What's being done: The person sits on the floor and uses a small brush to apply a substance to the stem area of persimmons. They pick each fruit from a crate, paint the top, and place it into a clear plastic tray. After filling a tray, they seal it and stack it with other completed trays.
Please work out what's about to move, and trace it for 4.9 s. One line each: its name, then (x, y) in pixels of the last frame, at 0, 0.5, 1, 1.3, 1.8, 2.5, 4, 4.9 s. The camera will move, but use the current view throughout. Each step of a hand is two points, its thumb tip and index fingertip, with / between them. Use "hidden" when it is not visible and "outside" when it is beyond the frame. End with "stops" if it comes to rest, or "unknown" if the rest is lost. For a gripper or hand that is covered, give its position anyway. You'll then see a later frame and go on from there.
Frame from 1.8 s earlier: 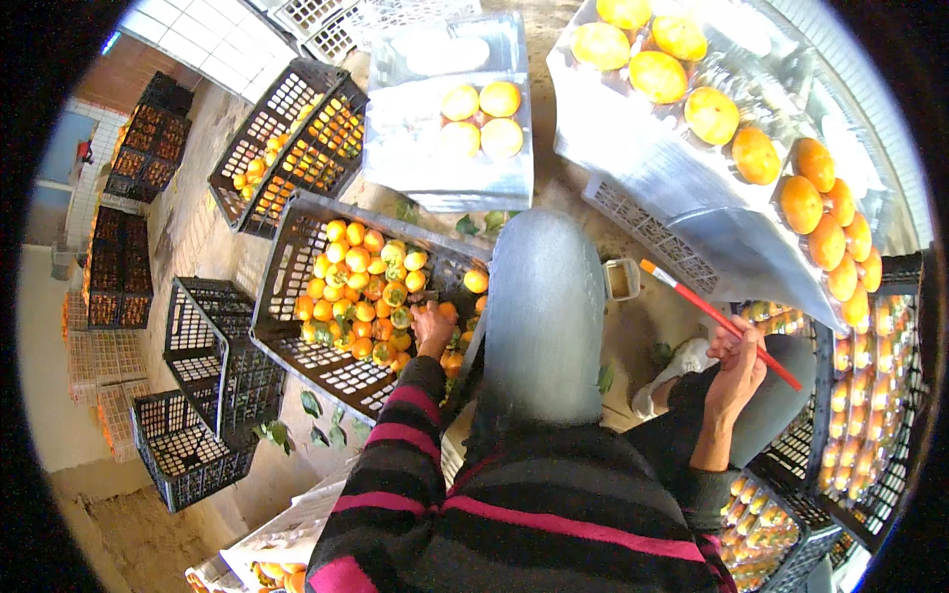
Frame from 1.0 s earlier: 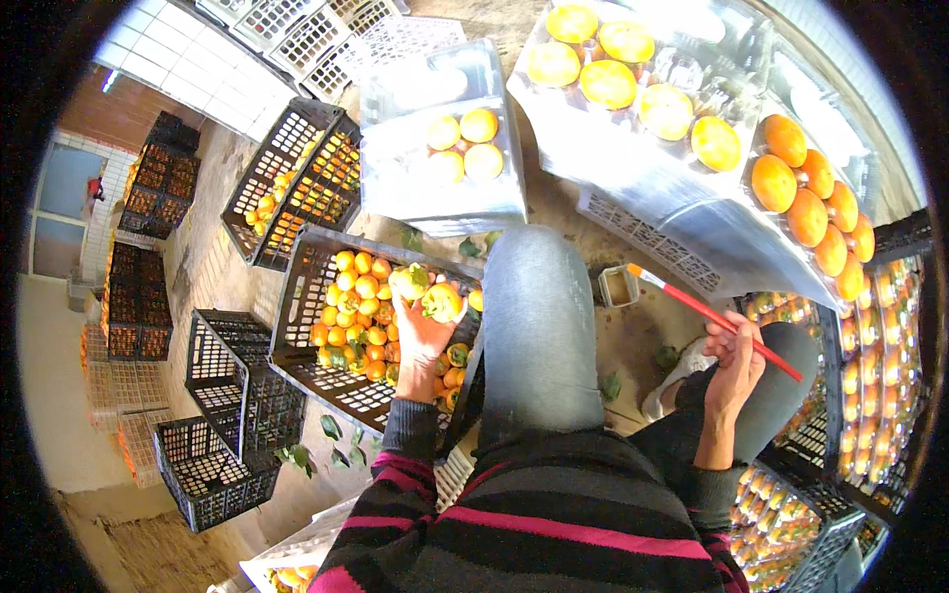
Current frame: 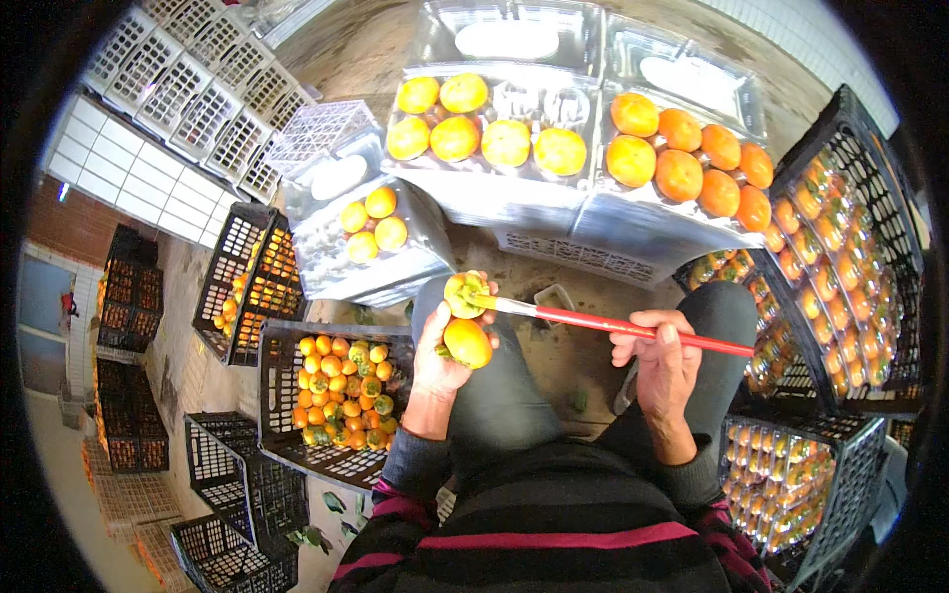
red-handled paintbrush: (611, 326) (631, 322) (642, 304) (652, 306) (662, 302) (649, 315) (627, 303) (635, 295)
orange persimmon: (467, 294) (483, 289) (547, 100) (568, 105) stops
orange persimmon: (467, 342) (479, 337) (509, 197) (527, 111) (513, 268) (526, 288) (332, 224) (329, 229)
left hand: (439, 304)/(476, 278) (459, 300)/(487, 271) (534, 121)/(514, 90) (572, 98)/(550, 89) (460, 238)/(496, 237) (501, 303)/(511, 258) (336, 238)/(328, 207) (392, 431)/(385, 438)
right hand: (668, 327)/(637, 317) (659, 320)/(636, 311) (663, 300)/(640, 295) (673, 303)/(651, 298) (694, 305)/(669, 296) (680, 313)/(657, 310) (669, 298)/(647, 296) (683, 293)/(660, 288)

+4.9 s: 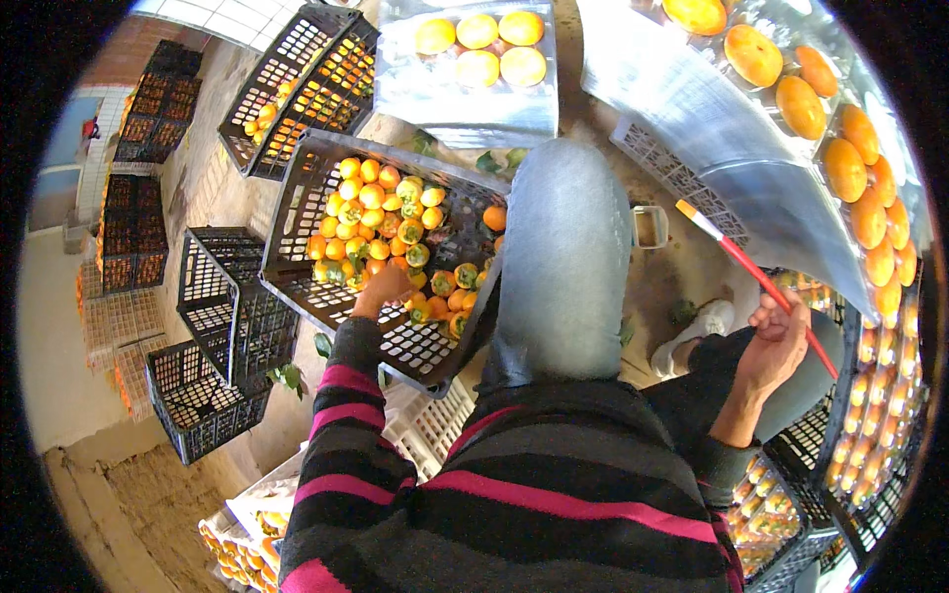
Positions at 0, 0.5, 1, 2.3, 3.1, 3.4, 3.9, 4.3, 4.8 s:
red-handled paintbrush: (761, 277) (759, 278) (756, 282) (756, 311) (754, 298) (753, 291) (709, 235) (673, 239) (683, 244)
orange persimmon: hidden hidden (437, 188) (625, 202) (755, 13) (769, 17) stops
left hand: (414, 290)/(404, 295) (439, 285)/(426, 278) (437, 211)/(433, 162) (610, 189)/(621, 161) (748, 18)/(771, 1) (753, 28)/(773, 9) (422, 142)/(429, 125) (340, 217)/(343, 205) (407, 252)/(406, 251)
right hand: (806, 310)/(785, 287) (803, 308)/(781, 286) (799, 309)/(777, 288) (782, 327)/(765, 310) (776, 309)/(759, 294) (774, 302)/(761, 286) (704, 226)/(698, 224) (669, 237)/(667, 234) (680, 236)/(679, 236)

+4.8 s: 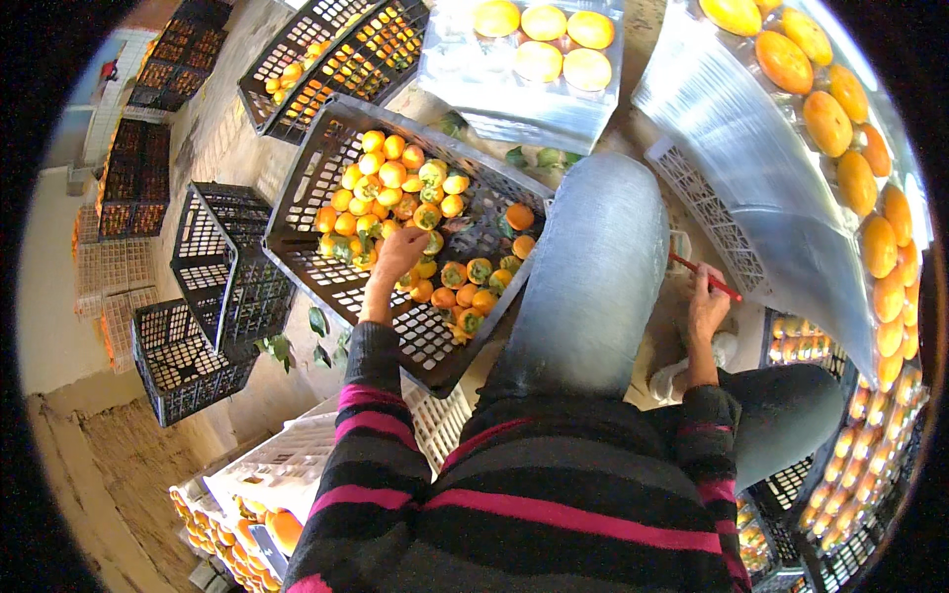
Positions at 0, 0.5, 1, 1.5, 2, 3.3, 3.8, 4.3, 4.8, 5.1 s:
red-handled paintbrush: (703, 276) (711, 278) (709, 277) (708, 274) (709, 278) (767, 262) (738, 278) (725, 282) (740, 274) (752, 268)
orange persimmon: (519, 216) (519, 216) (519, 216) (519, 216) (522, 215) (506, 170) (573, 163) (564, 187) (507, 112) (473, 60)
orange persimmon: hidden hidden (477, 221) (459, 215) hidden (469, 223) (521, 214) (512, 229) (469, 168) (448, 103)
left hand: (424, 236)/(422, 235) (476, 270)/(482, 257) (459, 218)/(478, 218) (446, 209)/(474, 203) (526, 221)/(505, 217) (468, 183)/(486, 134) (514, 152)/(555, 151) (507, 154)/(556, 169) (452, 115)/(485, 105) (459, 62)/(447, 67)
right hand: (702, 268)/(699, 267) (714, 271)/(710, 270) (714, 271)/(710, 270) (714, 270)/(708, 269) (714, 272)/(708, 270) (789, 272)/(770, 259) (782, 318)/(756, 282) (763, 306)/(739, 282) (778, 307)/(757, 280) (791, 303)/(769, 275)

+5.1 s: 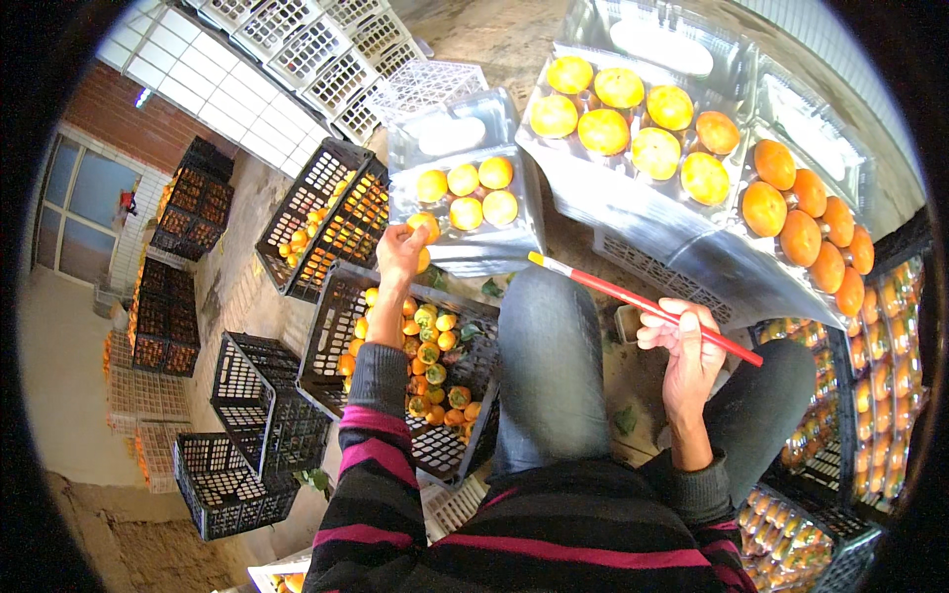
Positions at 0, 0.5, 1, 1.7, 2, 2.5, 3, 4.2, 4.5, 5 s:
red-handled paintbrush: (647, 305) (650, 306) (642, 312) (626, 335) (626, 336) (654, 306) stops
orange persimmon: (421, 259) (418, 262) (461, 273) (492, 284) (501, 286) (458, 276) (446, 285) (435, 295) (418, 281) (404, 264)
left hand: (420, 226)/(414, 230) (393, 240)/(411, 241) (463, 283)/(458, 258) (508, 306)/(487, 263) (499, 308)/(499, 261) (437, 288)/(466, 261) (425, 299)/(451, 268) (438, 305)/(430, 281) (427, 293)/(411, 269) (410, 269)/(394, 255)
right hand: (692, 314)/(667, 302) (693, 313)/(669, 303) (681, 317)/(658, 308) (649, 338)/(632, 329) (645, 340)/(628, 330) (695, 319)/(674, 305) (700, 315)/(679, 302) unknown

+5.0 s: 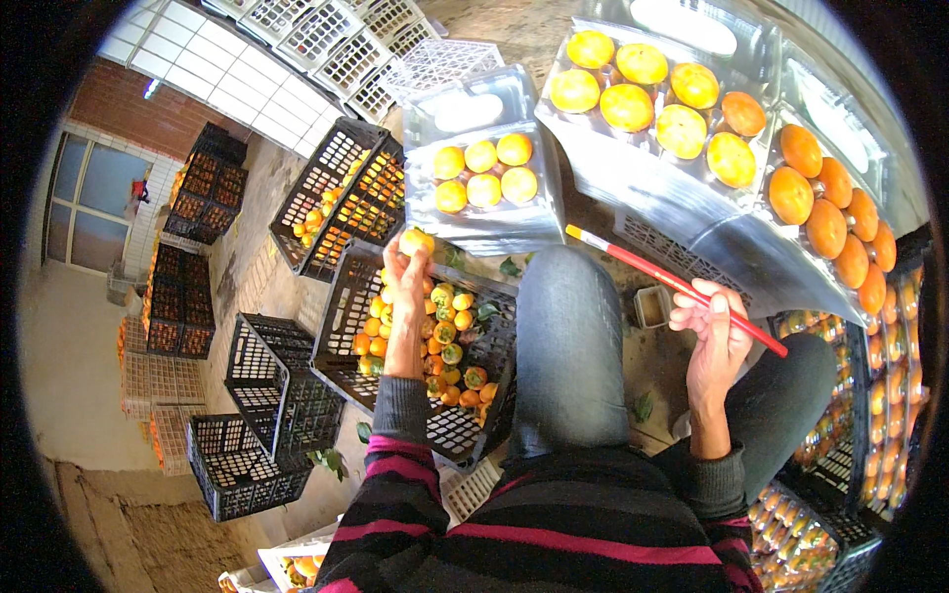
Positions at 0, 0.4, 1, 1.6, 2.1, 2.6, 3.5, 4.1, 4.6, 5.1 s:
red-handled paintbrush: (679, 285) (677, 286) (677, 284) (677, 284) (677, 285) (680, 286) (684, 277) (669, 286) (670, 295) (660, 300)
orange persimmon: (417, 243) (419, 202) stops
orange persimmon: hidden hidden hidden hidden hidden hidden hidden (441, 335) (465, 304) (462, 321)
left hand: (422, 248)/(406, 234) (422, 213)/(407, 193) (418, 217)/(406, 185) (415, 231)/(403, 214) (425, 212)/(407, 190) (429, 219)/(410, 195) (434, 353)/(423, 354) (446, 347)/(445, 338) (465, 327)/(462, 285) (443, 319)/(471, 315)

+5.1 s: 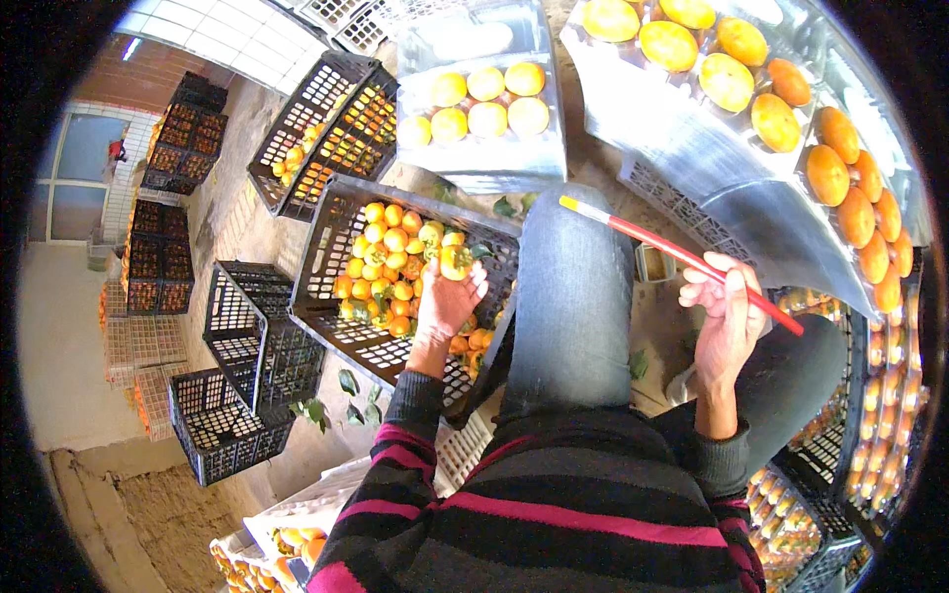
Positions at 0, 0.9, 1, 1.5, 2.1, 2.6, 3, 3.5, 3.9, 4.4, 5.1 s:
red-handled paintbrush: (687, 256) (652, 322) (661, 317) (709, 286) (738, 257) (745, 248) (772, 269) (713, 271) (709, 290) stops
orange persimmon: (455, 262) (488, 246) (493, 252) (459, 218) (402, 101) (408, 99) (405, 105) (414, 100) stops
clear plastic clamshell tray: (710, 31) (710, 31) (710, 31) (710, 31) (710, 31) (710, 31) (710, 31) (710, 31) (710, 31) (716, 29) (694, 17)
left hand: (434, 259)/(464, 257) (465, 250)/(491, 224) (469, 251)/(496, 228) (438, 219)/(460, 193) (415, 96)/(389, 90) (409, 107)/(408, 88) (405, 107)/(407, 94) (567, 146)/(576, 130) (666, 143)/(680, 150) (670, 163)/(683, 179) (673, 157)/(682, 163)
right hand: (739, 272)/(713, 256) (651, 323)/(634, 310) (658, 317)/(641, 304) (705, 296)/(682, 282) (730, 268)/(710, 257) (731, 265)/(711, 255) (719, 262)/(703, 252) (685, 261)/(684, 261) (702, 272)/(707, 260) unknown

